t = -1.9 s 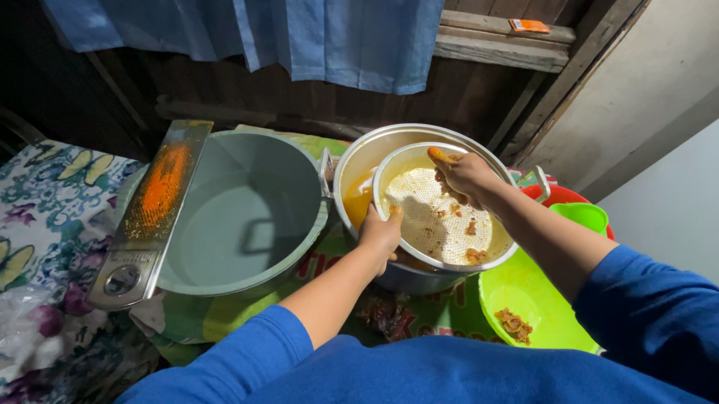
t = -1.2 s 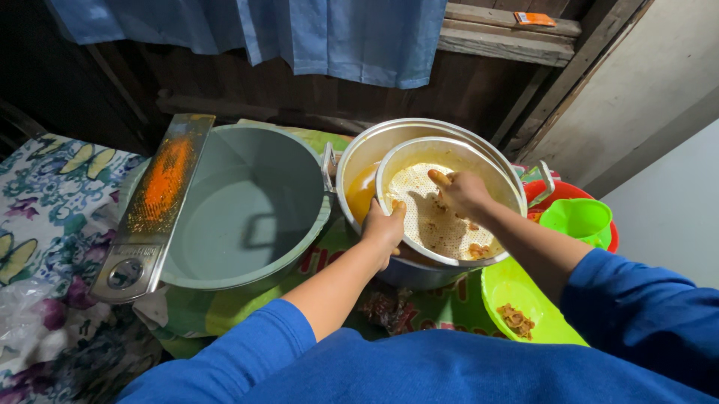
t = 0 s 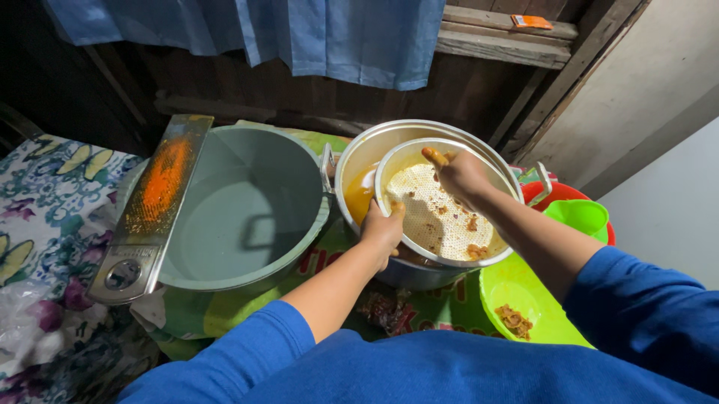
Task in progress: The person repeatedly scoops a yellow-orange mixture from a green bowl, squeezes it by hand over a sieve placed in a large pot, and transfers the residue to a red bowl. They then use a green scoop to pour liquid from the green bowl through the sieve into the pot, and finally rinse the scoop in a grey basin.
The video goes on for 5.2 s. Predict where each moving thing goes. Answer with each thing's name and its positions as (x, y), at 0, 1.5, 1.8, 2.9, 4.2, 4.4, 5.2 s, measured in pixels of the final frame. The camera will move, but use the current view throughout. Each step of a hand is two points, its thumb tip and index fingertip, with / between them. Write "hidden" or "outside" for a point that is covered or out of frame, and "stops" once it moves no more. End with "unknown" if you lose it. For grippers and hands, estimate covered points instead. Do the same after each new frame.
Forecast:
round metal sieve: (446, 203) (451, 204) (451, 205) (450, 202) (449, 201) (449, 201) (447, 188)
clump of brown pulp: (440, 176) (535, 303) (521, 317) stops
right hand: (423, 154)/(438, 183) (539, 264)/(546, 279) (534, 289)/(541, 283) (433, 199)/(436, 193) (466, 247)/(459, 246) (464, 246)/(458, 245) (526, 283)/(548, 278)

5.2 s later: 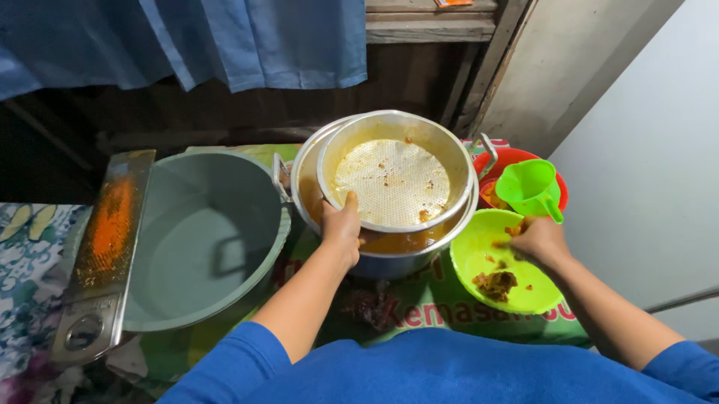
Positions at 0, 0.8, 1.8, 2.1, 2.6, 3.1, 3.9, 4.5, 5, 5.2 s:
round metal sieve: (395, 173) (429, 153) (554, 172) (541, 188) (514, 184) (520, 180) stops
green plastic scoop with handle: (529, 187) (524, 186) (629, 101) (596, 134) (591, 150) (601, 125) (414, 143) (278, 150) (204, 208) (185, 225)
left hand: (354, 192)/(346, 189) (394, 176)/(377, 175) (534, 184)/(491, 169) (523, 189)/(480, 185) (492, 195)/(462, 195) (528, 173)/(512, 186) (404, 173)/(406, 180) (283, 174)/(293, 182) (212, 216)/(205, 228) (212, 236)/(201, 243)
right hand: (495, 246)/(514, 237) (516, 203)/(518, 208) (588, 150)/(596, 140) (569, 164)/(574, 163) (565, 178)/(568, 180) (558, 173)/(562, 172) (424, 219)/(420, 213) (299, 232)/(303, 226) (314, 197)/(324, 198) (317, 199)/(327, 200)

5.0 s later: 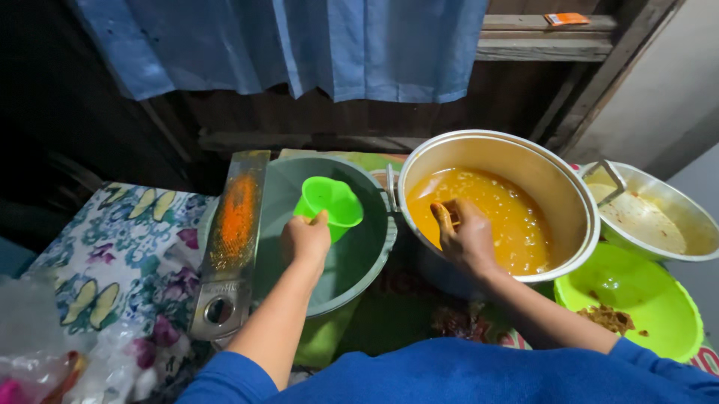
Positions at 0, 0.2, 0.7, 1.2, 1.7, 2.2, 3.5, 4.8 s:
green plastic scoop with handle: (329, 206) (308, 221) (322, 243) (341, 249) (336, 215) (418, 172) (636, 216) (637, 207)
left hand: (326, 214)/(318, 224) (321, 232)/(310, 238) (331, 257)/(322, 257) (312, 244)/(311, 251) (302, 216)/(302, 223) (376, 165)/(375, 174) (626, 205)/(610, 206) (643, 239)/(630, 232)
right hand: (434, 207)/(441, 208) (433, 208)/(441, 210) (429, 212)/(434, 215) (438, 205)/(441, 214) (443, 205)/(441, 216) (534, 186)/(511, 197) (580, 225)/(574, 232) (583, 273)/(577, 266)

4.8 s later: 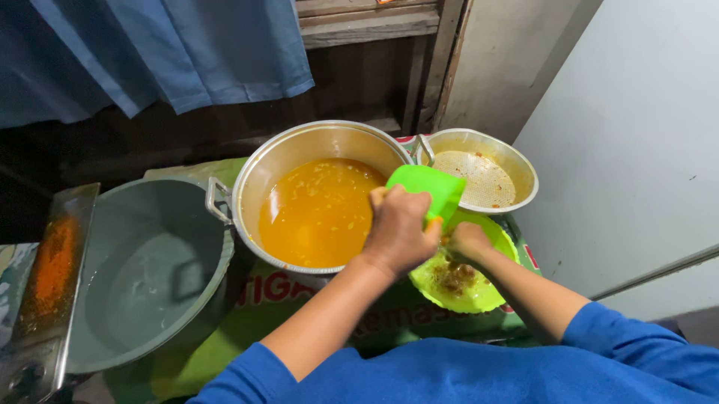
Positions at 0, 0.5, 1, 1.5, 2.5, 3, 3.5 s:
green plastic scoop with handle: (427, 192) (298, 185) (139, 243) (146, 269) (163, 282) (181, 288) (143, 257)
left hand: (436, 222)/(426, 217) (257, 190)/(260, 202) (110, 256)/(115, 276) (158, 276)/(144, 291) (181, 301)/(172, 303) (169, 287)/(171, 293) (113, 267)/(114, 276)
right hand: (448, 248)/(445, 242) (406, 174)/(408, 167) (278, 241)/(279, 229) (232, 256)/(226, 240) (181, 301)/(202, 289) (175, 300)/(202, 291) (169, 276)/(193, 280)

